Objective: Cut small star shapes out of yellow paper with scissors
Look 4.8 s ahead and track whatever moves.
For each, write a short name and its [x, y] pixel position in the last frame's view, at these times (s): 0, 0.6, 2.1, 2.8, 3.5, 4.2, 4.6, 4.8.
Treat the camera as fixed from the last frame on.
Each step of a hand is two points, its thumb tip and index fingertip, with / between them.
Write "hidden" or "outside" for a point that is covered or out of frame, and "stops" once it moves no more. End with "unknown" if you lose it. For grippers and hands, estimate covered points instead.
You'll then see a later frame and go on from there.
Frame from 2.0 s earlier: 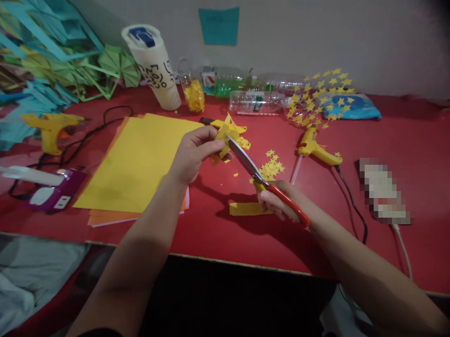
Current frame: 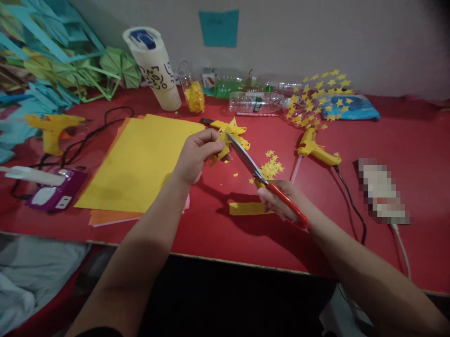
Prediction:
red-handled scissors: [264, 181] [271, 169] [261, 181] stops
yellow paper strip with star cutouts: [225, 137] [244, 121] [215, 128] [215, 128] [213, 129] [217, 138] stops
left hand: [224, 144]/[218, 150] [239, 144]/[237, 160] [222, 140]/[223, 142] [221, 140]/[221, 143] [218, 139]/[216, 145] [227, 140]/[225, 146] [228, 142]/[225, 152] [228, 142]/[226, 151]
right hand: [248, 190]/[268, 202] [257, 175]/[270, 195] [247, 195]/[268, 203] [248, 195]/[265, 204] [247, 195]/[268, 203] [252, 190]/[261, 207] [250, 191]/[260, 206] [249, 190]/[261, 208]

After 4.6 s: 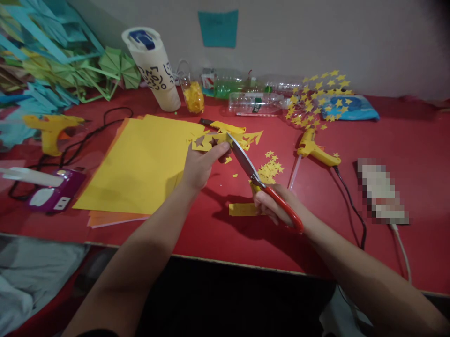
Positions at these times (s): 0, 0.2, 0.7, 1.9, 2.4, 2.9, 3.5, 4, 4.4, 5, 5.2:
yellow paper strip with star cutouts: [214, 141] [215, 141] [214, 141] [213, 133] [211, 134] [211, 135] [212, 137] [221, 128] [225, 124] [229, 125] [229, 126]
left hand: [228, 143]/[225, 153] [227, 142]/[225, 152] [226, 143]/[226, 153] [221, 142]/[216, 141] [218, 143]/[213, 144] [221, 147]/[216, 148] [221, 149]/[218, 147] [226, 141]/[226, 148] [224, 139]/[221, 146] [220, 142]/[218, 144] [220, 143]/[216, 145]

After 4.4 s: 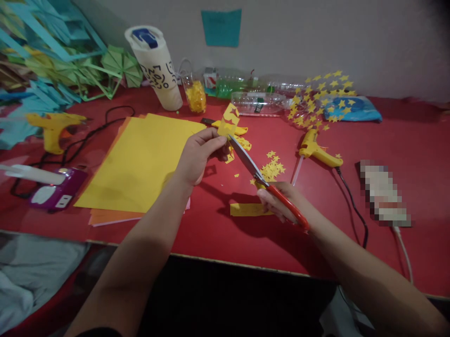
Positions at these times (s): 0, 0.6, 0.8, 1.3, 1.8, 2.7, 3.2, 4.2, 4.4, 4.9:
yellow paper strip with star cutouts: [228, 124] [232, 125] [232, 126] [231, 127] [226, 125] [224, 128] [223, 128] [233, 122] [237, 125] [237, 138]

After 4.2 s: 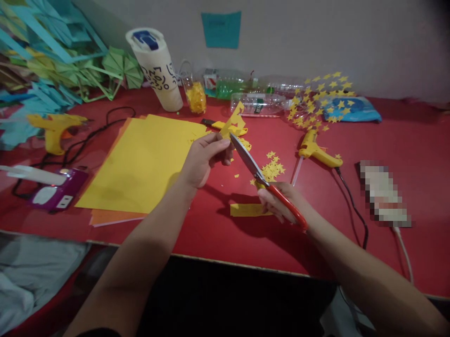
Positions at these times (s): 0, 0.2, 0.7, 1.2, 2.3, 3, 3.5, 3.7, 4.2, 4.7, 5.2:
red-handled scissors: [264, 181] [264, 181] [263, 182] [263, 182] [263, 183] [263, 183] [262, 182] [262, 182] [262, 181] [262, 181] [270, 173]
yellow paper strip with star cutouts: [233, 123] [237, 125] [237, 139] [238, 137] [236, 142] [237, 141] [240, 132] [240, 132] [241, 131] [240, 132] [250, 158]
left hand: [228, 141]/[224, 149] [224, 139]/[222, 146] [223, 141]/[223, 146] [223, 142]/[223, 145] [220, 146]/[219, 150] [221, 144]/[218, 150] [230, 148]/[225, 157] [229, 148]/[223, 159] [230, 147]/[226, 156] [230, 147]/[226, 157] [234, 148]/[229, 157]

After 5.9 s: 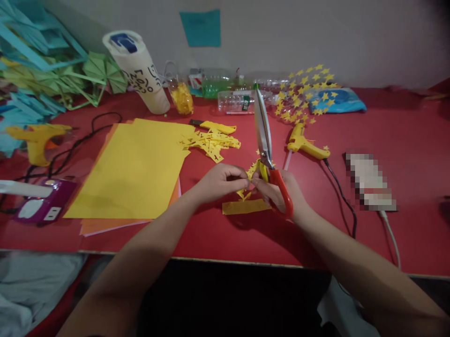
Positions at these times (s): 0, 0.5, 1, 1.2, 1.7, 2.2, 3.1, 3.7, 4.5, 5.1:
red-handled scissors: [268, 164] [272, 155] [274, 151] [277, 150] [271, 154] [268, 157] [268, 161] [258, 173] [252, 176] [252, 176]
yellow paper strip with star cutouts: [247, 183] [217, 147] [215, 143] [215, 143] [215, 143] [215, 143] [215, 143] hidden hidden hidden
plain yellow paper strip: [247, 207] [247, 207] [247, 207] [247, 207] [249, 202] [245, 201] [238, 187] [210, 151] [209, 152] [210, 155]
left hand: [249, 183]/[246, 192] [212, 148]/[213, 143] [213, 148]/[206, 126] [211, 147]/[209, 135] [248, 207]/[244, 199] [239, 195]/[240, 196] [251, 181]/[251, 183] [216, 143]/[216, 149] stops
right hand: [248, 181]/[254, 185] [266, 168]/[273, 170] [274, 165]/[287, 166] [272, 161]/[288, 165] [267, 164]/[282, 168] [256, 167]/[274, 174] [249, 176]/[260, 183] [243, 185]/[264, 190] [242, 190]/[260, 198] [242, 186]/[254, 199]

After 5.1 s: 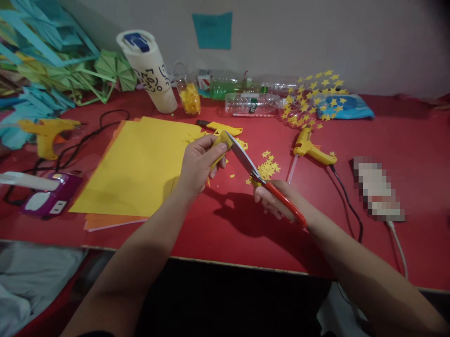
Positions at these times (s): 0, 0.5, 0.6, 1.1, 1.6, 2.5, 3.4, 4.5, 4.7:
plain yellow paper strip: [216, 155] [215, 156] [214, 156] [214, 148] [214, 147] [222, 157] [231, 169] [212, 165] [210, 162]
left hand: [225, 145]/[225, 151] [225, 145]/[225, 150] [224, 145]/[223, 151] [224, 147]/[221, 152] [223, 146]/[221, 152] [226, 144]/[217, 163] [228, 146]/[228, 159] [224, 145]/[216, 153] [223, 143]/[219, 148]

